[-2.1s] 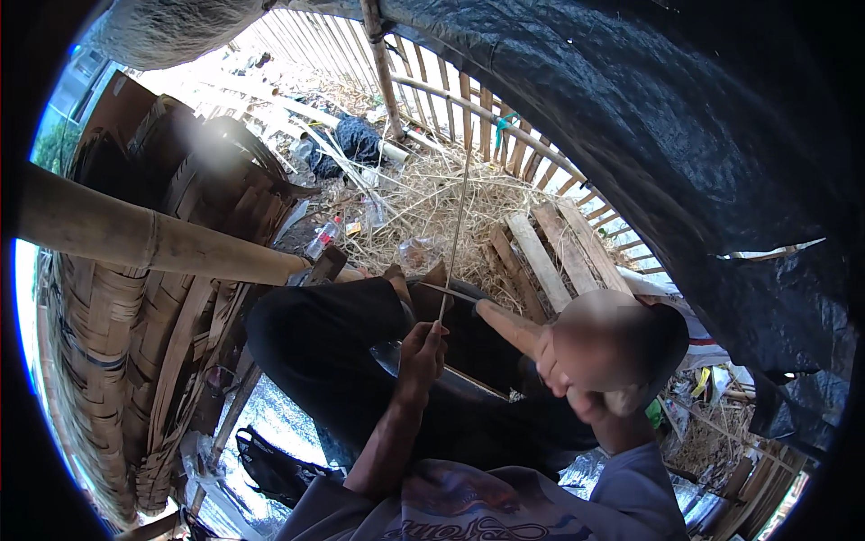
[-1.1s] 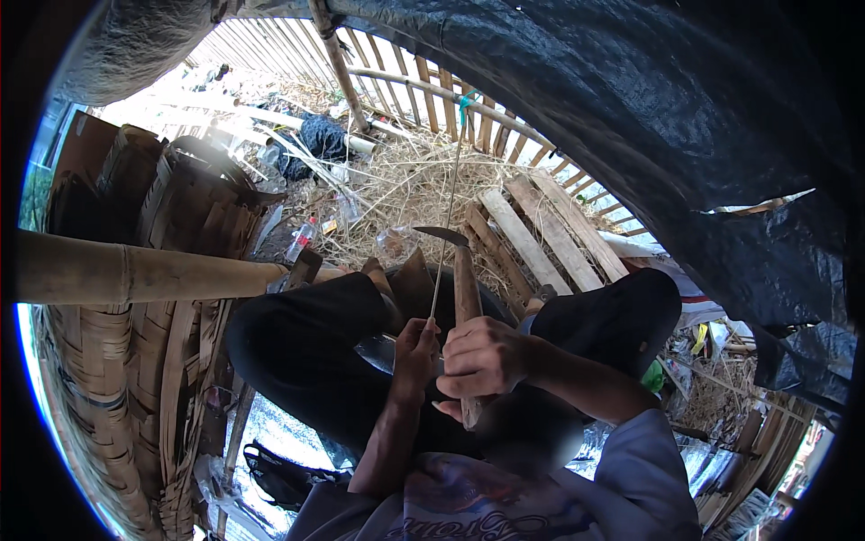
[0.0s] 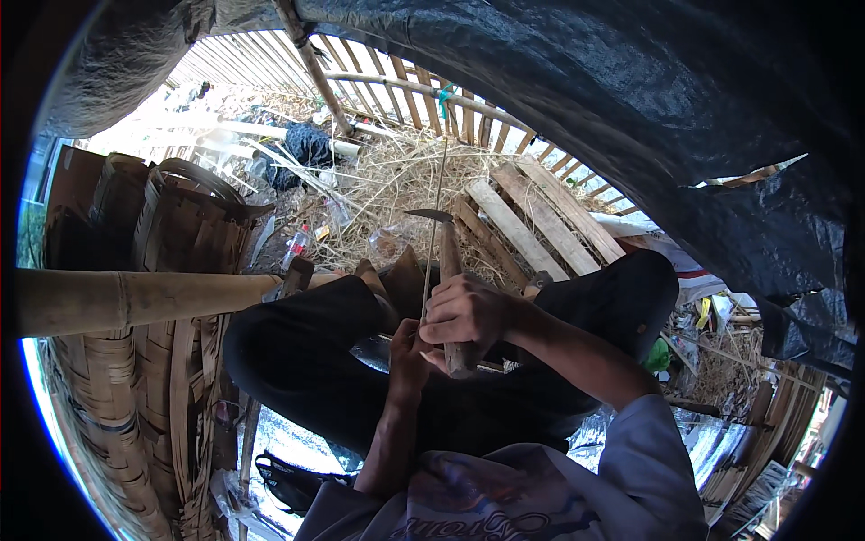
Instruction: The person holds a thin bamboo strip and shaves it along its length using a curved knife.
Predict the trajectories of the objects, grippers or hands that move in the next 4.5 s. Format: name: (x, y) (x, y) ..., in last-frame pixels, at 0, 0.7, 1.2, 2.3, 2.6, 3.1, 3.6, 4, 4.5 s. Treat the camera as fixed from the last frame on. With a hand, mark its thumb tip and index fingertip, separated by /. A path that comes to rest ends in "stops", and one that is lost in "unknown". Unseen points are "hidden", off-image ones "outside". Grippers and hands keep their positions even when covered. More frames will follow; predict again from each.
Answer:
curved knife with wooden handle: (450, 270) (476, 237) (510, 247) (492, 246) (484, 255) (460, 261) (481, 265) (496, 261) (463, 281)
left hand: (427, 320)/(430, 327) (424, 325)/(428, 335) (425, 315)/(430, 303) (426, 319)/(440, 313) (424, 320)/(436, 313) (418, 324)/(431, 313) (422, 315)/(431, 305) (424, 316)/(430, 301) (438, 324)/(443, 312)
right hand: (437, 349)/(433, 334) (444, 291)/(443, 276) (508, 274)/(516, 263) (468, 321)/(471, 303) (468, 333)/(472, 320) (436, 345)/(434, 323) (454, 331)/(453, 315) (460, 354)/(472, 340) (446, 380)/(439, 359)

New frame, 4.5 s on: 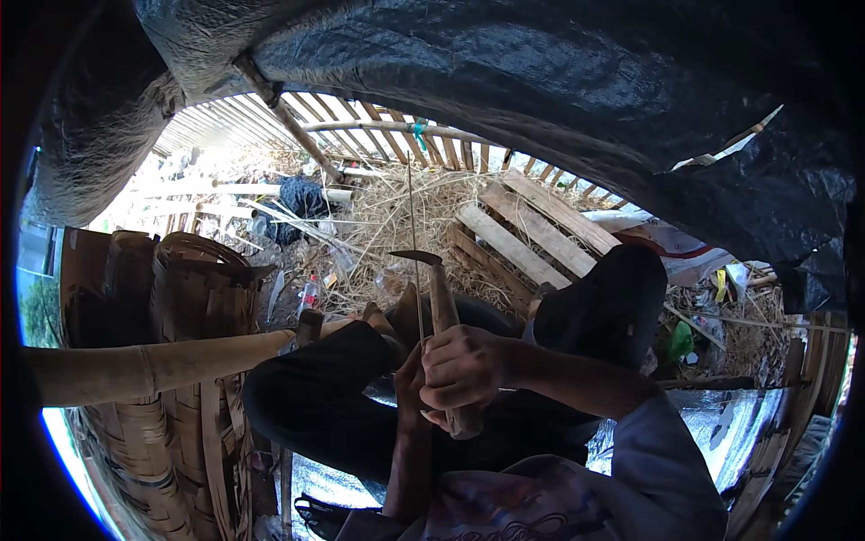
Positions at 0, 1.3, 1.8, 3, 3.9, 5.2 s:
thin bamboo strip: (415, 264) (440, 256) (422, 264) (448, 322) (419, 306) (392, 291)
curved knife with wooden handle: (445, 318) (457, 281) (443, 300) (464, 229) (455, 268) (450, 363)
left hand: (437, 358)/(442, 345) (438, 365)/(445, 350) (434, 360)/(438, 343) (446, 373)/(450, 381) (420, 352)/(432, 361) (397, 329)/(405, 332)
right hand: (443, 410)/(431, 393) (440, 354)/(439, 346) (434, 371)/(427, 355) (436, 241)/(446, 244) (422, 282)/(442, 283) (561, 428)/(536, 397)

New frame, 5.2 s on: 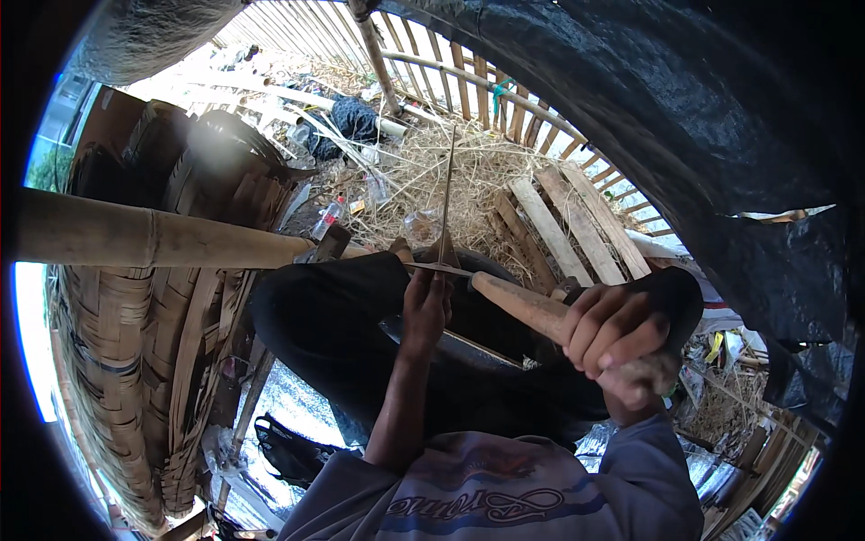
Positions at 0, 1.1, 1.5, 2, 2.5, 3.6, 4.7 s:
thin bamboo strip: (445, 230) (426, 224) (425, 226) (413, 226) (387, 217) (446, 233) (464, 261)
curved knife with wooden handle: (534, 310) (493, 335) (488, 340) (473, 335) (458, 327) (485, 332) (516, 292)
left hand: (438, 269)/(444, 275) (415, 261)/(427, 280) (416, 262)/(431, 278) (412, 259)/(422, 276) (389, 254)/(402, 272) (449, 275)/(461, 289) (458, 287)/(466, 302)
right hand: (626, 399)/(608, 364) (520, 463)/(531, 438) (502, 466)/(513, 443) (500, 444)/(497, 433) (494, 415)/(486, 407) (498, 377)/(493, 354) (538, 325)/(521, 325)

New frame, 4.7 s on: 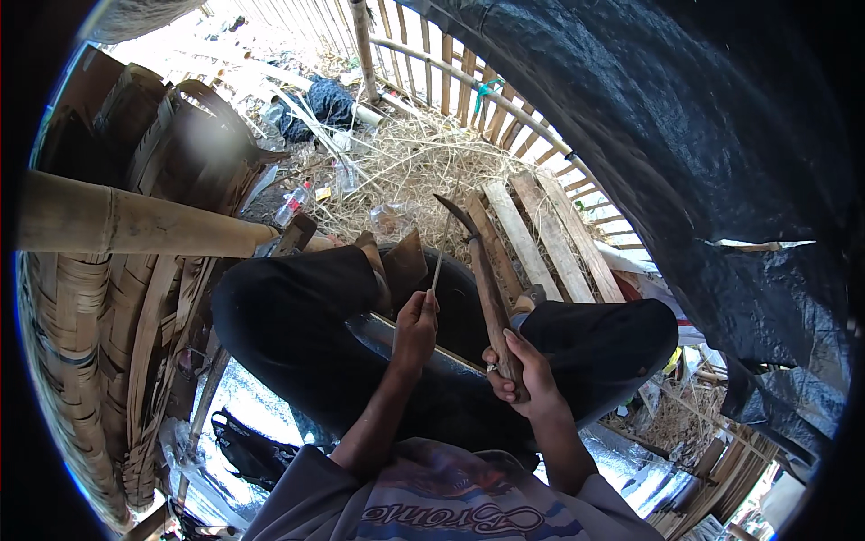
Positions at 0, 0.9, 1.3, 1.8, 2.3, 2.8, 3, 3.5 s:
thin bamboo strip: (438, 264) (421, 247) (434, 248) (429, 263) (437, 266) (439, 265) (440, 275) (467, 315)
curved knife with wooden handle: (491, 300) (462, 358) (460, 359) (475, 342) (472, 311) (499, 282) (493, 318) (516, 240)
left hand: (429, 291)/(436, 307) (411, 288)/(418, 301) (417, 288)/(426, 298) (420, 294)/(427, 307) (422, 295)/(428, 307) (427, 295)/(433, 308) (431, 293)/(439, 305) (444, 342)/(452, 356)
right hand: (512, 337)/(493, 334) (487, 402)/(470, 388) (486, 403)/(470, 388) (501, 379)/(483, 380) (496, 353)/(480, 348) (520, 321)/(507, 325) (517, 361)/(504, 359) (482, 279)/(492, 275)

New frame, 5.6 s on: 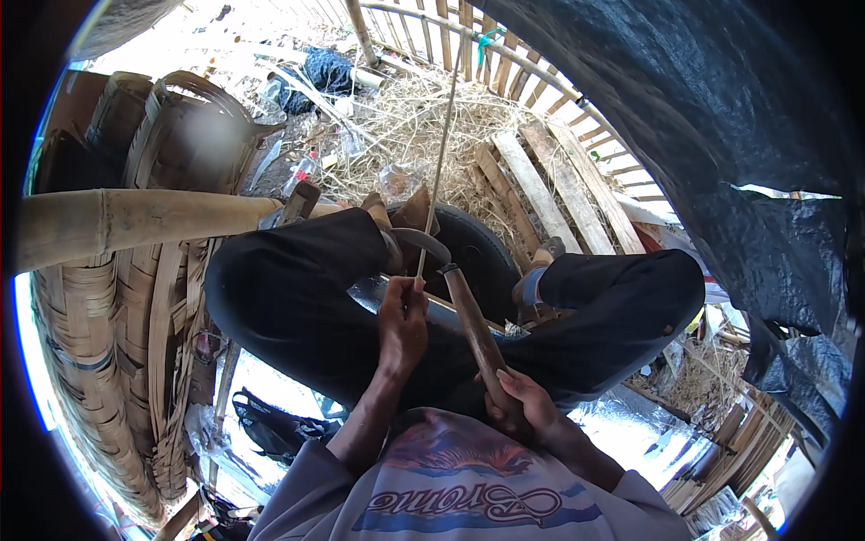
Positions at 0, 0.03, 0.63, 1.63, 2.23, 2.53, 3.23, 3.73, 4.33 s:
thin bamboo strip: (438, 176) (436, 173) (454, 176) (442, 172) (455, 168) (459, 171) (482, 171) (496, 199) (494, 239)
curved knife with wooden handle: (473, 325) (472, 322) (490, 272) (481, 315) (489, 324) (495, 283) (529, 204) (513, 198) (534, 215)
left hand: (420, 282)/(423, 290) (419, 282)/(422, 290) (433, 293)/(436, 296) (423, 275)/(429, 279) (429, 275)/(434, 281) (435, 277)/(438, 284) (449, 280)/(452, 288) (451, 313)/(448, 314) (419, 373)/(417, 373)
right hand: (505, 370)/(479, 376) (505, 368)/(478, 375) (515, 317)/(489, 325) (511, 361)/(486, 369) (516, 363)/(493, 374) (521, 327)/(495, 342) (518, 228)/(504, 233) (471, 248)/(488, 237) (501, 232)/(506, 232)

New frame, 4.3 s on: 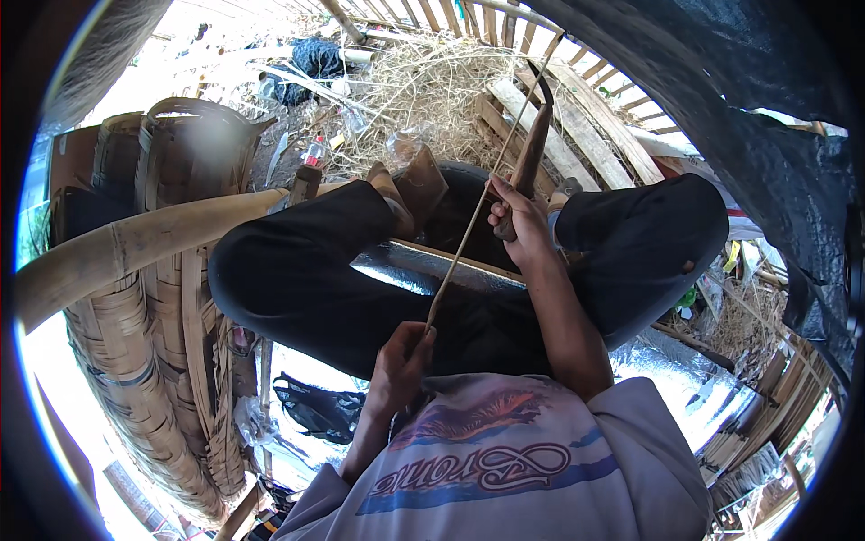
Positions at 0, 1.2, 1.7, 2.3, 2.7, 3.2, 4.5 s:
thin bamboo strip: (489, 187) (410, 198) (322, 216) (324, 206) (328, 205) (368, 233) (466, 256)
curved knife with wooden handle: (530, 156) (520, 238) (455, 184) (430, 210) (440, 198) (468, 146) (496, 149)
left hand: (430, 335)/(430, 334) (396, 234)/(394, 223) (315, 240)/(314, 224) (316, 235)/(316, 222) (320, 229)/(320, 218) (363, 254)/(360, 231) (480, 276)/(470, 260)
right hand: (496, 178)/(504, 178) (536, 315)/(531, 291) (494, 238)/(502, 206) (480, 236)/(482, 218) (483, 230)/(486, 210) (456, 188)/(462, 199) (473, 184)/(479, 186)

